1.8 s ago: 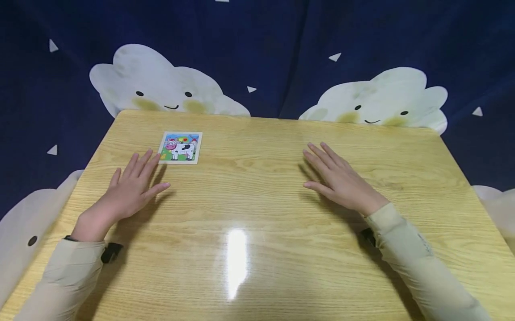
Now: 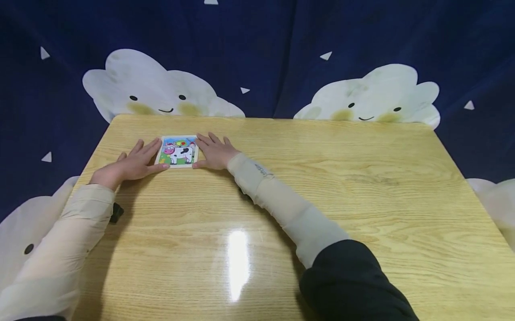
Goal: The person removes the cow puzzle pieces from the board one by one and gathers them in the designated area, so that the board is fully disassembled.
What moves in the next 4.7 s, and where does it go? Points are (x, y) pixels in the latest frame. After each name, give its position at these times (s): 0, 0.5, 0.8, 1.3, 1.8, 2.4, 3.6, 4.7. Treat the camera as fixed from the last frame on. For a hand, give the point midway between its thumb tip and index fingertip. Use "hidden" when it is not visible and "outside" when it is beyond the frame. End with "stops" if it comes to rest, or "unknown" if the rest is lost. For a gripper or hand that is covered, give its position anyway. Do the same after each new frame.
square cow puzzle board: (178, 152) (187, 156) (196, 159) (212, 164) (229, 172) (250, 184) (272, 197) (273, 197)
blue puzzle piece with cow horns: (170, 142) (178, 146) (186, 149) (201, 155) (217, 161) (238, 172) (260, 184) (259, 184)
blue puzzle piece with colorful balloons: (181, 143) (189, 147) (198, 150) (213, 155) (229, 162) (250, 173) (272, 185) hidden
blue puzzle piece with cow tail: (192, 143) (200, 147) (209, 150) (224, 155) (240, 162) (262, 173) (284, 185) hidden
puzzle piece with pink cow snout: (168, 151) (177, 155) (186, 158) (200, 164) (217, 172) (238, 182) (260, 195) (259, 193)
white puzzle piece with cow torso: (179, 151) (187, 155) (196, 158) (212, 163) (229, 171) (250, 183) (272, 196) hidden
puzzle piece with black-spotted cow rump: (189, 152) (198, 155) (207, 159) (223, 164) (240, 172) (262, 183) (284, 196) hidden

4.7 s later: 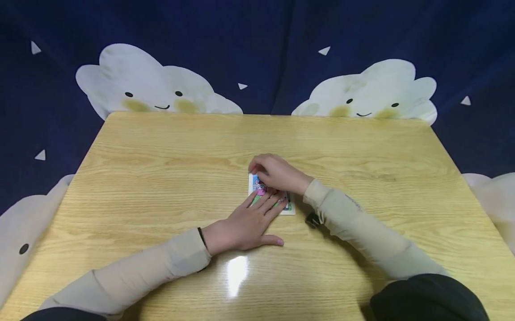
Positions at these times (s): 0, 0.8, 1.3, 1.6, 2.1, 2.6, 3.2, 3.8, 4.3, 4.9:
blue puzzle piece with cow horns: (257, 181) (257, 179) (258, 179) (258, 179) (260, 181) (297, 173) (317, 177) stops
right hand: (256, 172) (254, 172) (254, 173) (254, 173) (258, 173) (294, 166) (314, 172) (310, 169) (274, 173) (268, 175)

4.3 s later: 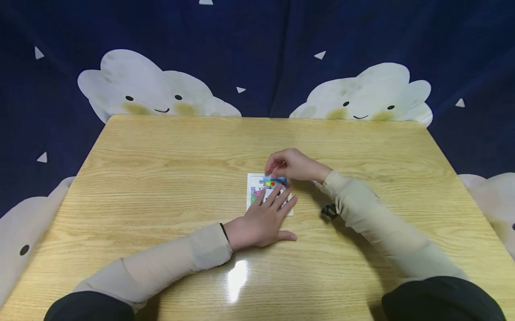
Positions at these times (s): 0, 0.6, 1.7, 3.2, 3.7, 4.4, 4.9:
blue puzzle piece with colorful balloons: (270, 182) (270, 182) (273, 178) (339, 178) stops
right hand: (272, 174) (266, 176) (271, 172) (337, 174) (334, 171) (278, 174) (276, 177)

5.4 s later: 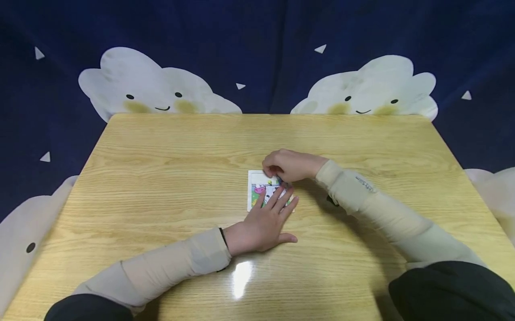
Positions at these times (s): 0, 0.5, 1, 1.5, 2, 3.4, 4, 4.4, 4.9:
blue puzzle piece with cow tail: (282, 181) (282, 180) (285, 179) (298, 177) (356, 177) (372, 176) stops
right hand: (276, 174) (275, 173) (281, 172) (297, 169) (353, 169) (353, 167) (283, 176) (258, 177) (254, 180)

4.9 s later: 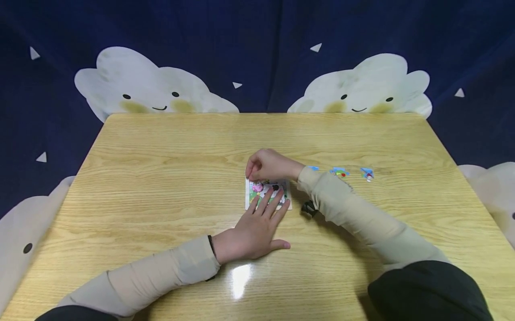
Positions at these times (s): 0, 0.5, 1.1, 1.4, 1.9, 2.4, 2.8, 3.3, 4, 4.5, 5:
puzzle piece with pink cow snout: (257, 186) (257, 186) (280, 180) (302, 184) (317, 188) stops
right hand: (252, 178) (254, 183) (280, 175) (300, 180) (317, 186) (316, 187) (306, 184) (276, 178) (267, 179) stops

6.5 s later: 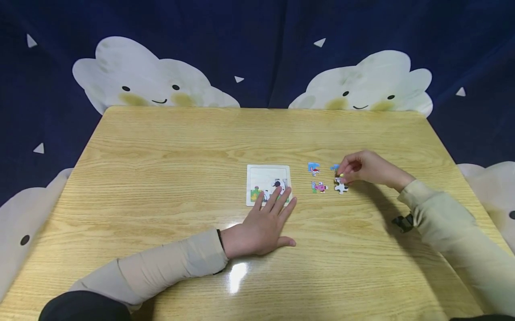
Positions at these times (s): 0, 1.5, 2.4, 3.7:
puzzle piece with black-spotted cow rump: (281, 184) (281, 184) (281, 186) (318, 177)
right hand: (341, 179) (288, 179) (286, 182) (323, 175)

